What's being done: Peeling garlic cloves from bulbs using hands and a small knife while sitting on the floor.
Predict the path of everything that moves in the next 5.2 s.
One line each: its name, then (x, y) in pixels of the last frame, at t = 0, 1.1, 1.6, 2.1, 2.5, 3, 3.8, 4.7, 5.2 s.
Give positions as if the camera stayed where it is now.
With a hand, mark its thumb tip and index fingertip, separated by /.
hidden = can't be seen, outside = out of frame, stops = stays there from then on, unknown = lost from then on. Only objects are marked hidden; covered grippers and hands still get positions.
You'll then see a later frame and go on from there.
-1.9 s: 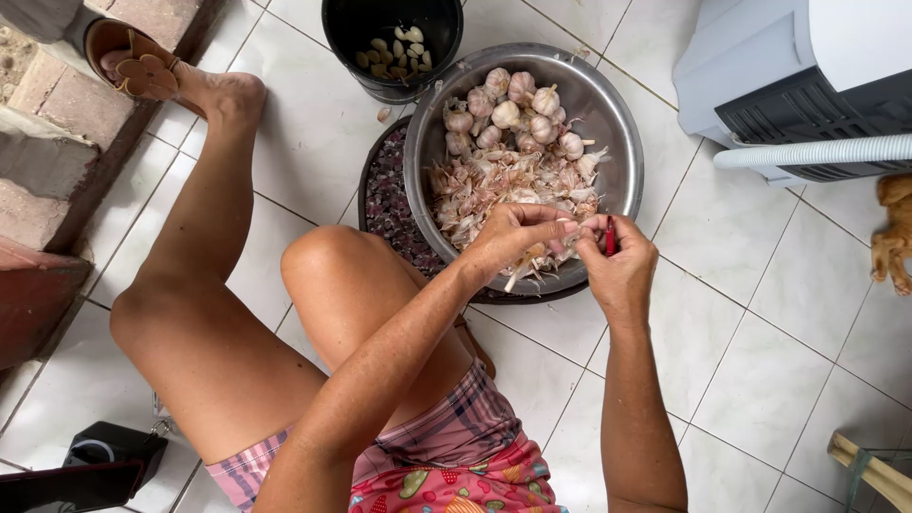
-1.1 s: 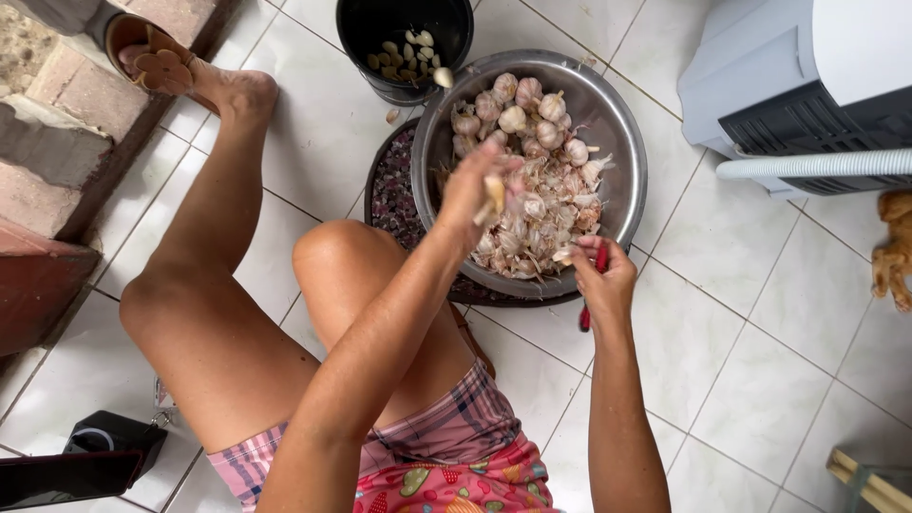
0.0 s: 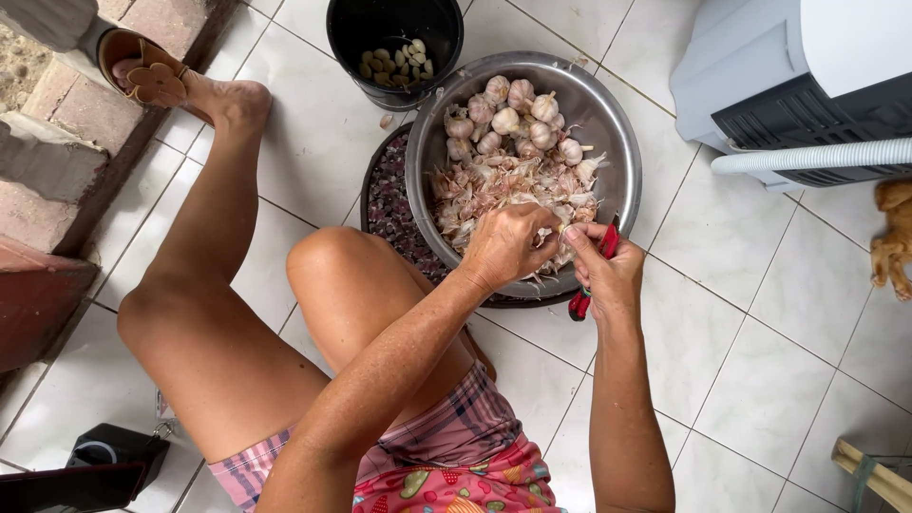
red utility knife: (596, 265) (604, 246) (582, 275) (603, 262) (604, 255) (592, 263) (598, 262) (596, 266) (597, 275)
partial garlic bulb with stem: (542, 238) (539, 242) (533, 249) (526, 241) (530, 249) (529, 251) (529, 253) (527, 258) (527, 265)
left hand: (554, 239)/(551, 234) (557, 241)/(566, 230) (558, 245)/(568, 226) (551, 217)/(557, 211) (558, 225)/(561, 223) (561, 224)/(561, 223) (563, 226)/(559, 222) (561, 234)/(560, 237) (562, 249)/(561, 244)

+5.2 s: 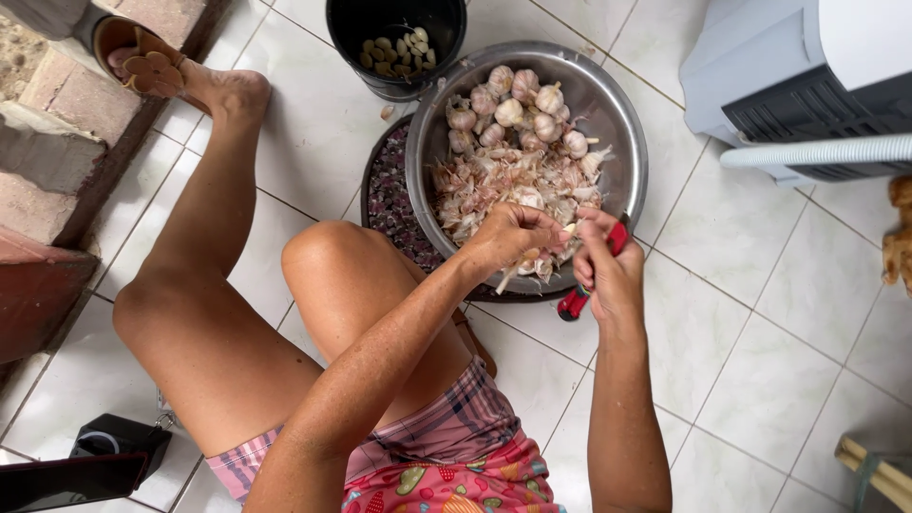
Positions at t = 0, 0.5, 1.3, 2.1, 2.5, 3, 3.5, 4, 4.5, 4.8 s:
red utility knife: (597, 266) (610, 268) (582, 260) (573, 262) (573, 265) (575, 270) (576, 274) (568, 275) (561, 275) (568, 272)
partial garlic bulb with stem: (526, 256) (502, 112) (545, 205) (527, 212) (525, 219) (528, 223) (526, 225) (513, 213) (516, 214) (518, 207)
garlic clove: (569, 229) (413, 4) hidden hidden hidden hidden hidden hidden hidden hidden
garlic clove: hidden hidden (567, 225) (543, 203) (549, 217) (550, 218) (555, 219) (542, 207) stops
left hand: (561, 240)/(560, 235) (501, 69)/(513, 84) (561, 239)/(564, 186) (545, 213)/(548, 203) (546, 232)/(543, 228) (543, 229)/(540, 227) (555, 234)/(560, 213) (539, 224)/(541, 196) (545, 225)/(544, 185) (550, 223)/(545, 189)
right hand: (588, 222)/(585, 216) (587, 241)/(597, 241) (583, 221)/(573, 214) (577, 214)/(560, 209) (563, 233)/(558, 204) (555, 234)/(556, 213) (593, 221)/(577, 215) (575, 228)/(587, 210) (565, 227)/(554, 207) (569, 227)/(558, 204)

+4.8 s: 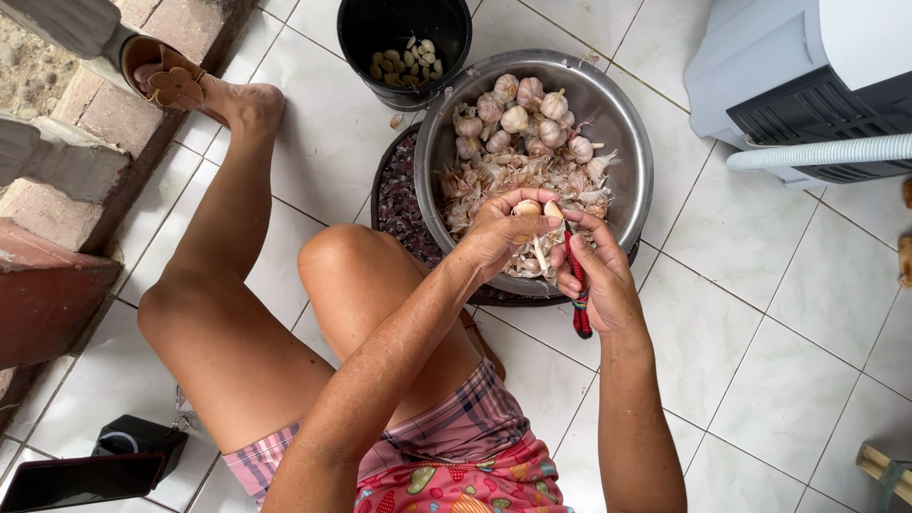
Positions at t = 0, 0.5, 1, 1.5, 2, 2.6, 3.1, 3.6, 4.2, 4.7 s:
red utility knife: (577, 279) (582, 281) (605, 294) (601, 297) (597, 299) (610, 266) (607, 267) (611, 251) (595, 263) (597, 259)
partial garlic bulb with stem: (527, 214) (529, 216) (524, 219) (525, 220) (532, 219) (540, 228) (539, 230) (508, 173) (546, 219) (526, 218)
garlic clove: (551, 211) (554, 216) (549, 221) (553, 228) (559, 224) (563, 237) (553, 212) hidden hidden hidden
garlic clove: hidden hidden hidden hidden hidden hidden hidden hidden (576, 232) (610, 208)
left hand: (559, 230)/(555, 197) (559, 233)/(553, 202) (544, 232)/(545, 215) (541, 240)/(543, 210) (562, 240)/(554, 215) (557, 254)/(563, 234) (549, 251)/(563, 213) (517, 202)/(513, 150) (559, 249)/(563, 202) (559, 219)/(551, 214)
right hand: (578, 234)/(567, 211) (586, 235)/(569, 220) (602, 229)/(593, 209) (579, 240)/(569, 230) (585, 236)/(574, 224) (585, 240)/(595, 219) (595, 227)/(593, 228) (589, 238)/(587, 230) (587, 226)/(581, 223) (618, 218)/(613, 212)

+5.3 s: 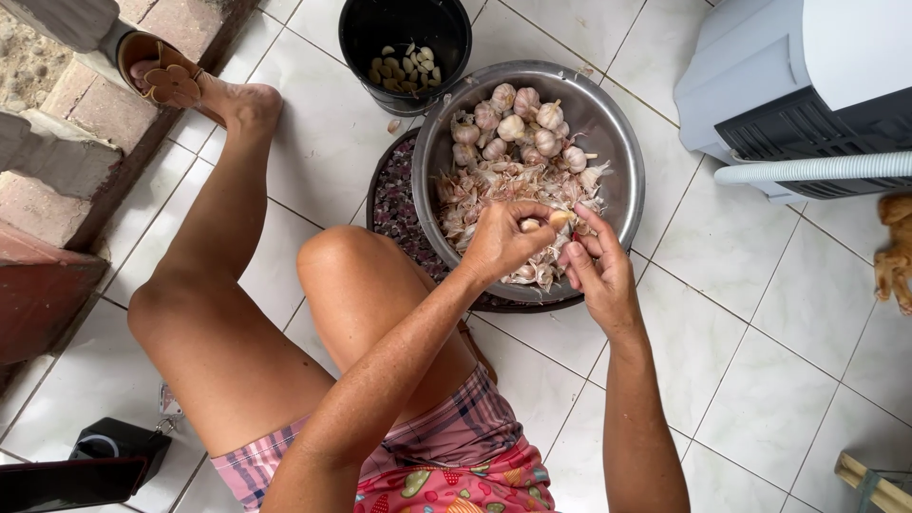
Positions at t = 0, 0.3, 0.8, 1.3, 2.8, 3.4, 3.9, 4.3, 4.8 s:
red utility knife: (584, 250) (578, 242) (578, 296) (582, 287) (581, 290) (583, 305) (578, 282) (582, 287) (596, 291)
partial garlic bulb with stem: (530, 225) (535, 230) (540, 244) (528, 226) (527, 219) (527, 219) (528, 218) (524, 219) (534, 225)
right hand: (574, 244)/(578, 206) (573, 243)/(571, 214) (575, 238)/(570, 221) (582, 242)/(575, 225) (576, 242)/(571, 221) (571, 244)/(572, 219) (590, 237)/(578, 220) (584, 240)/(572, 223) (594, 235)/(587, 217)

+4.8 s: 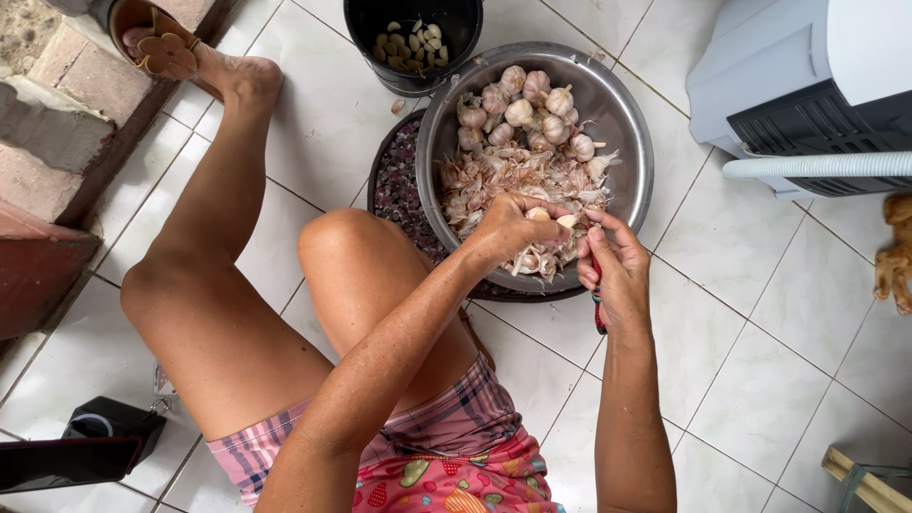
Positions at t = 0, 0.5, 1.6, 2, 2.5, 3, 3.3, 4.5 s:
partial garlic bulb with stem: (537, 217) (536, 219) (531, 212) (545, 224) (545, 230) (543, 225) (547, 232) (508, 160)
garlic clove: (567, 221) (566, 223) (570, 223) (566, 230) (574, 233) (570, 227) (570, 233) (400, 11)
left hand: (561, 236)/(562, 216) (561, 238)/(562, 219) (568, 228)/(558, 211) (563, 243)/(569, 213) (569, 251)/(576, 226) (566, 243)/(570, 224) (562, 243)/(571, 229) (513, 176)/(514, 137)
right hand: (598, 228)/(591, 210) (589, 235)/(586, 213) (593, 235)/(587, 220) (608, 231)/(600, 216) (612, 241)/(598, 222) (607, 233)/(605, 211) (598, 234)/(598, 232) (593, 256)/(587, 239)

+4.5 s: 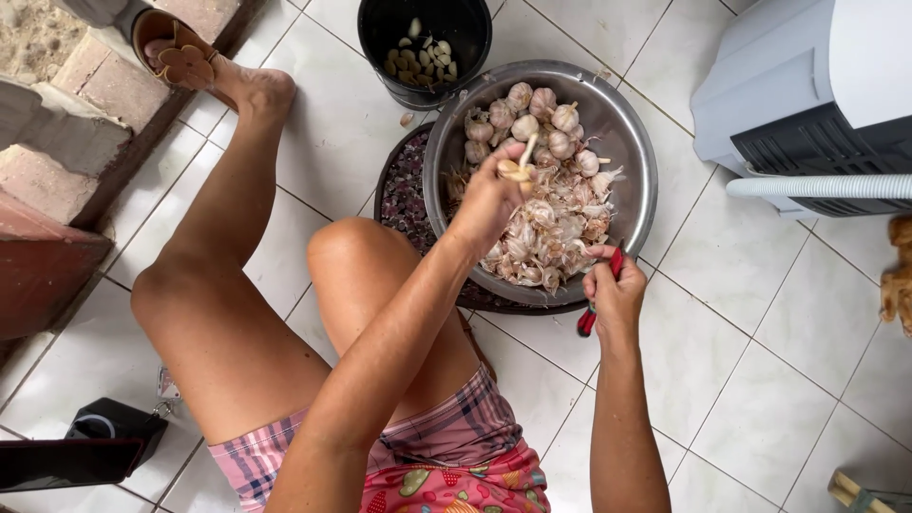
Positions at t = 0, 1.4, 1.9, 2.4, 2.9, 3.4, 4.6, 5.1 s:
red utility knife: (603, 288) (585, 284) (582, 245) (585, 283) (602, 290) (588, 292) (586, 282) (596, 291)
partial garlic bulb with stem: (514, 171) (543, 226) (543, 229) (548, 237) (548, 235) (534, 224) (530, 218) (535, 224)
left hand: (520, 187)/(521, 150) (571, 235)/(573, 220) (568, 241)/(571, 224) (562, 238)/(569, 226) (579, 223)/(575, 229) (559, 223)/(558, 209) (564, 226)/(562, 211) (572, 239)/(567, 216)
right hand: (596, 267)/(591, 250) (595, 235)/(586, 228) (580, 249)/(581, 218) (580, 244)/(578, 225) (611, 244)/(600, 225) (587, 240)/(589, 215) (603, 237)/(589, 213) (598, 252)/(591, 222)

